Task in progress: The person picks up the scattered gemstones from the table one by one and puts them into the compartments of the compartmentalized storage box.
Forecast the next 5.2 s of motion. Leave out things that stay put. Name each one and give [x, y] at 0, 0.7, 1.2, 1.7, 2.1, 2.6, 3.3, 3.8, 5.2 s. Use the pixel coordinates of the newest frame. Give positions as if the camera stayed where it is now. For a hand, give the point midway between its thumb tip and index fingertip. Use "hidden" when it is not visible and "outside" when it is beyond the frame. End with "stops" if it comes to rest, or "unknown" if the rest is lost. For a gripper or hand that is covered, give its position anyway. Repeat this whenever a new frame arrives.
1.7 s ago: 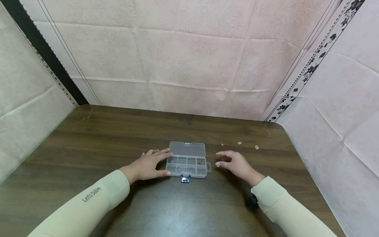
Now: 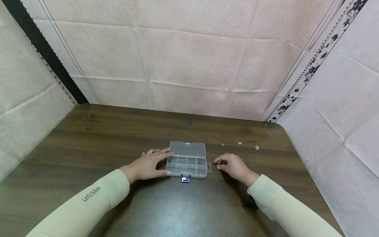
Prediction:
small pale round gemstone: hidden [215, 163] [213, 157] [207, 153] hidden hidden [174, 155] hidden hidden
right hand: [215, 166] [214, 162] [213, 158] [206, 154] [198, 155] [188, 155] [176, 156] [170, 159] [173, 151]

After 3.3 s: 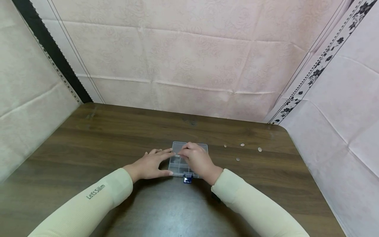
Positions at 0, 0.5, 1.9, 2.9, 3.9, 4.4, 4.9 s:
right hand: [178, 157] [173, 159] [176, 151] [198, 145] [220, 148] [228, 149] [233, 150]

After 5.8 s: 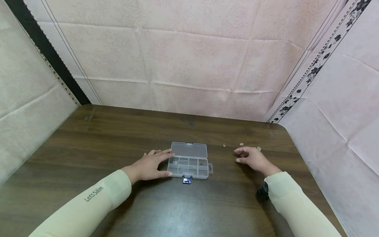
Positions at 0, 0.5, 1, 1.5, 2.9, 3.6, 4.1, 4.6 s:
small translucent gray gemstone: [237, 159] [237, 159] [237, 158] [237, 159] [232, 149] [227, 149] [219, 152] [213, 158]
right hand: [234, 156] [234, 159] [234, 159] [234, 159] [231, 150] [226, 149] [219, 153] [213, 159]

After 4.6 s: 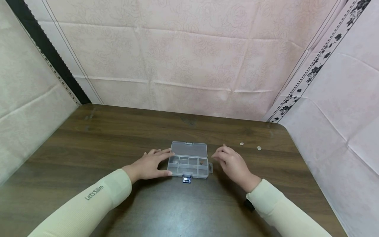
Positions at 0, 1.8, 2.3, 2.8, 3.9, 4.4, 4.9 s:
right hand: [213, 159] [200, 172] [200, 165] [210, 158] [227, 146] [237, 143] [245, 141]

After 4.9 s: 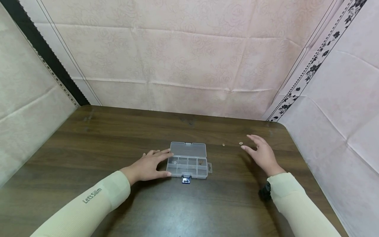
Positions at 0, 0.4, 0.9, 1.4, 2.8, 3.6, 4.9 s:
round pale green gemstone: [258, 147] [258, 147] [258, 147] [258, 147] [258, 147] [256, 145] [237, 139]
right hand: [244, 141] [249, 139] [252, 141] [254, 144] [256, 147] [254, 144] [235, 138]

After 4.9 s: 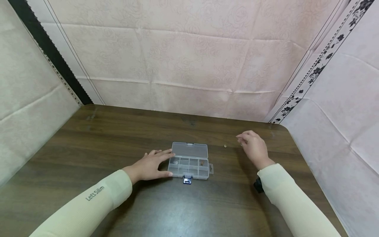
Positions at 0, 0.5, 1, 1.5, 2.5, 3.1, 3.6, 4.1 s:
round pale green gemstone: [239, 140] [228, 143] [216, 151] [208, 157] hidden hidden hidden hidden
right hand: [236, 140] [225, 144] [213, 151] [205, 157] [193, 171] [190, 170] [191, 164] [200, 155]

